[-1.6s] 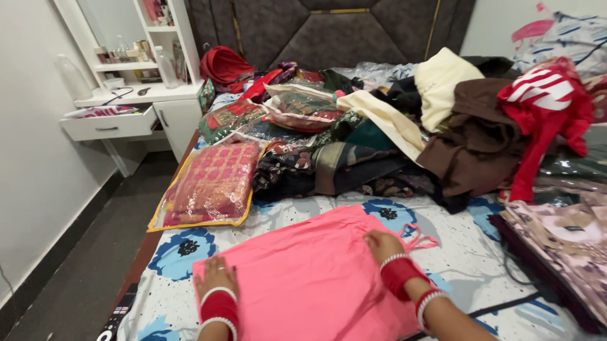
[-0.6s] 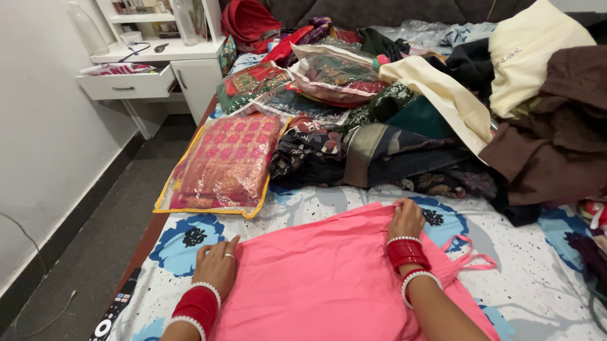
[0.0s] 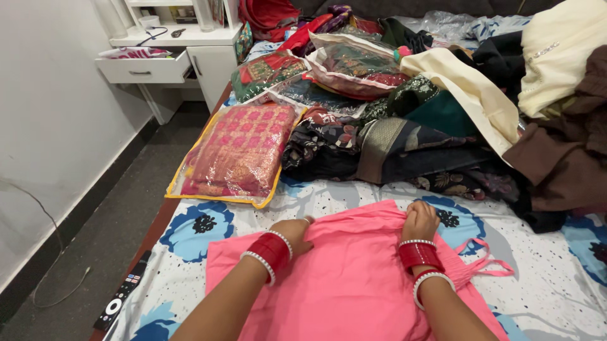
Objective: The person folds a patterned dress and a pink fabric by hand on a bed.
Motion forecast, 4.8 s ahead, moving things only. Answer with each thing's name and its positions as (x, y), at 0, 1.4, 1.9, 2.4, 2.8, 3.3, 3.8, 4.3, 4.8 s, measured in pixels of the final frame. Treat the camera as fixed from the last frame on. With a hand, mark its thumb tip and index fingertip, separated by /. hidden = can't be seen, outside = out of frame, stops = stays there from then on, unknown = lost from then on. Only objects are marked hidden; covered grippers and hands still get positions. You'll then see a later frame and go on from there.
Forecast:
pink fabric trousers: (341, 279) (309, 282) (320, 299) (328, 307) (317, 311) (309, 297) (321, 306) (334, 319) (358, 319)
left hand: (308, 245)/(311, 221) (223, 238)/(220, 247) (211, 247)/(206, 238) (282, 246)/(285, 243) (326, 256)/(338, 273) (356, 279)/(334, 277) (254, 221)/(264, 222) (85, 226)/(103, 221) (71, 291)/(77, 292)
right hand: (414, 211)/(408, 214) (390, 200)/(393, 197) (436, 257)/(455, 244) (413, 271)/(433, 259) (368, 292)/(363, 280) (421, 302)/(435, 288) (441, 296)/(447, 298) (573, 271)/(575, 272) (569, 286)/(567, 284)

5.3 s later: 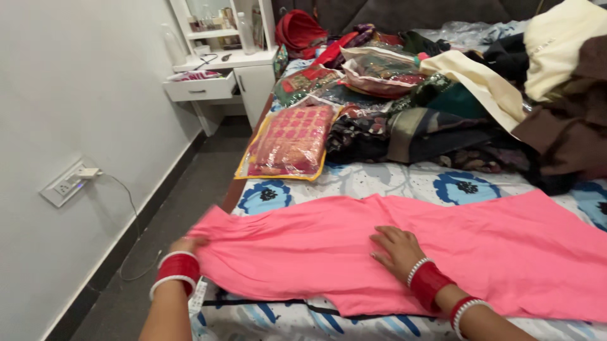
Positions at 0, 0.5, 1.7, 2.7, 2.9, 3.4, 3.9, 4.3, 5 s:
pink fabric trousers: (389, 254) (372, 251) (417, 266) (436, 269) (426, 265) (410, 241) (432, 243) (415, 242) (418, 246)
left hand: (206, 245)/(197, 246) (180, 242)/(160, 253) (322, 175)/(309, 175) (336, 233)/(322, 220) (335, 213)/(319, 212) (328, 183)/(322, 181) (341, 227)/(323, 226) (329, 236)/(313, 234) (333, 280)/(320, 275)
right hand: (374, 255)/(372, 238) (347, 321)/(335, 274) (384, 217)/(352, 225) (524, 244)/(541, 227) (507, 219)/(529, 206) (492, 186)/(504, 187) (345, 253)/(349, 225) (451, 247)/(463, 223) (567, 289)/(535, 265)

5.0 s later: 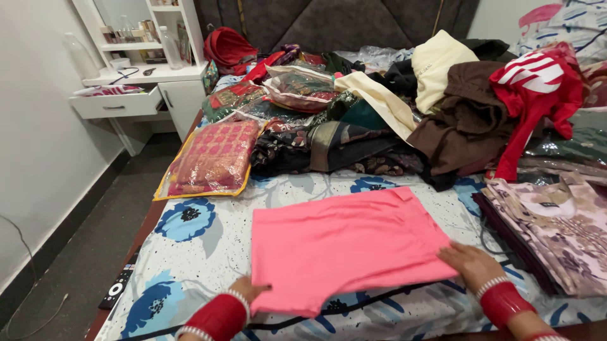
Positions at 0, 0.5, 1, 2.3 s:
left hand: (270, 291)/(258, 288) (291, 258)/(290, 257) (273, 237)/(257, 220) (330, 223)/(312, 204)
right hand: (462, 267)/(439, 250) (345, 262)/(343, 244) (340, 234)/(349, 213) (390, 190)/(405, 178)

